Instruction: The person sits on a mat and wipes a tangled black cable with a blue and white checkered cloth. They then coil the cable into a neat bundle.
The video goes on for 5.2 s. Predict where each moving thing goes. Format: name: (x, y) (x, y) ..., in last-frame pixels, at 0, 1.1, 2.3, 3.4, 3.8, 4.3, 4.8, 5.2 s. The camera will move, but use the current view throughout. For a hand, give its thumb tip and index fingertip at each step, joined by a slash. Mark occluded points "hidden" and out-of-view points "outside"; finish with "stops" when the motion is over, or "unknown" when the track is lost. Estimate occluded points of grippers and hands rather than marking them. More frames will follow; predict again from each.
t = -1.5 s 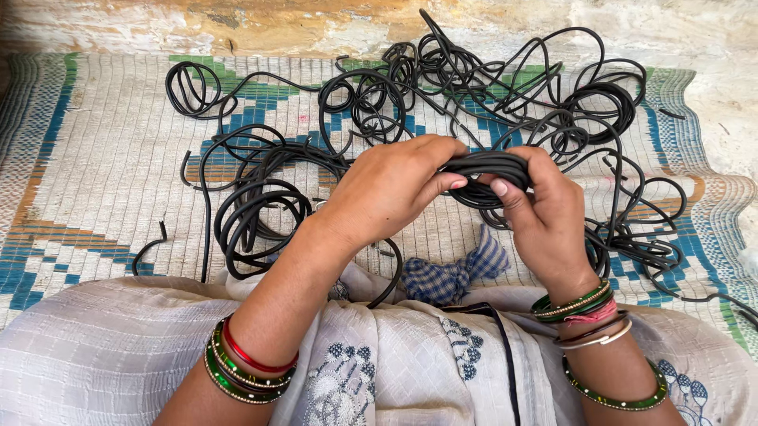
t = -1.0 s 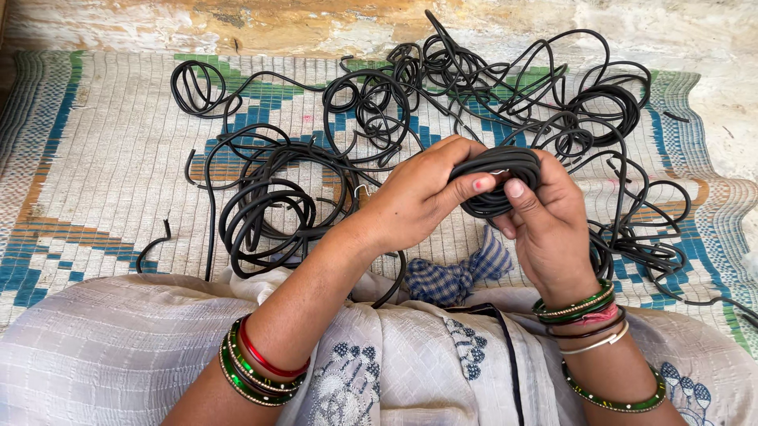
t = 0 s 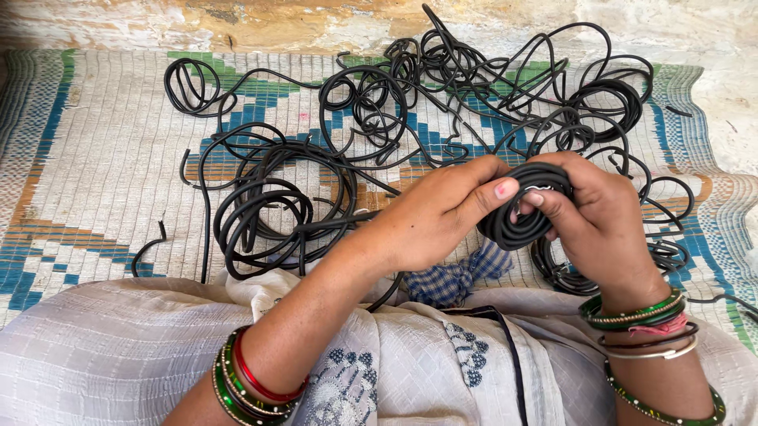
coiled black cable: (525, 204) (546, 173) (553, 179) (488, 191) (516, 186) (534, 170) (504, 172) (488, 158)
left hand: (510, 186)/(503, 194) (452, 197)/(435, 214) (540, 190)/(525, 163) (500, 199)/(469, 181) (503, 192)/(480, 179) (511, 168)/(500, 179) (480, 162)/(496, 182) (461, 146)/(480, 169)
right hand: (532, 189)/(526, 174) (556, 162)/(554, 159) (556, 167)/(549, 159) (505, 187)/(495, 163) (536, 176)/(532, 155) (544, 165)/(553, 144) (516, 170)/(508, 158) (504, 170)/(515, 135)

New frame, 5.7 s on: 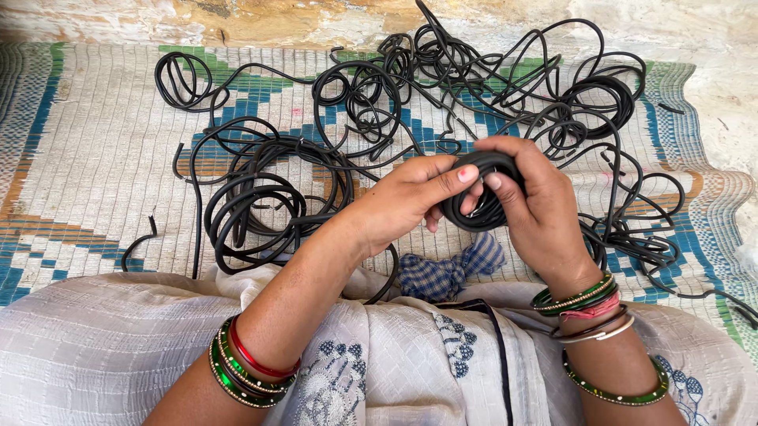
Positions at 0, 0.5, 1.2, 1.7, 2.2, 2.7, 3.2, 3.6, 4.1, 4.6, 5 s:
coiled black cable: (482, 191) (444, 127) (452, 149) (472, 157) (473, 177) (482, 195) (486, 194) (494, 187) (482, 189) (487, 192) (489, 191)
left hand: (469, 169)/(474, 198) (398, 125)/(423, 138) (431, 139)/(446, 163) (449, 148)/(463, 168) (460, 166)/(460, 180) (472, 186)/(460, 196) (486, 184)/(451, 194) (476, 166)/(478, 179) (464, 176)/(476, 178) (461, 185)/(460, 165) (471, 187)/(470, 156)
right hand: (492, 173)/(489, 140) (423, 212)/(426, 202) (468, 185)/(489, 152) (478, 187)/(480, 160) (470, 199)/(486, 174) (473, 209)/(513, 126) (480, 193)/(508, 146) (486, 184)/(521, 143) (482, 192)/(510, 151) stops

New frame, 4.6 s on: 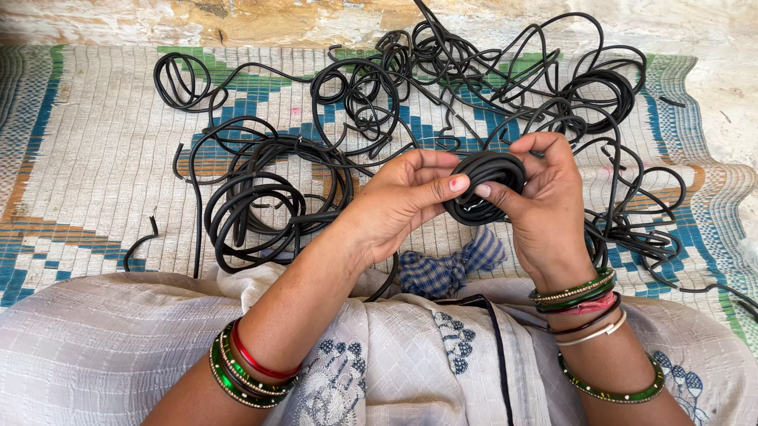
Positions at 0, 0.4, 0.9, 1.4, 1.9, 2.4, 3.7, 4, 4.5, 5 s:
coiled black cable: (484, 187) (487, 186) (474, 181) (472, 183) (471, 176) (464, 177) (469, 174) stops
left hand: (457, 180)/(458, 161) (468, 182)/(467, 151) (460, 171)/(423, 154) (459, 171)/(420, 158) (471, 180)/(465, 148) (466, 176)/(451, 152) (456, 183)/(438, 172) (460, 182)/(452, 163) (465, 176)/(444, 142) (464, 172)/(445, 144)
right hand: (479, 188)/(515, 147) (478, 185)/(511, 149) (437, 214)/(475, 148) (432, 202)/(472, 154) (445, 194)/(482, 144) (442, 189)/(475, 144) (440, 187)/(471, 152) (444, 187)/(478, 152) (435, 183)/(482, 145) (447, 176)/(482, 139)

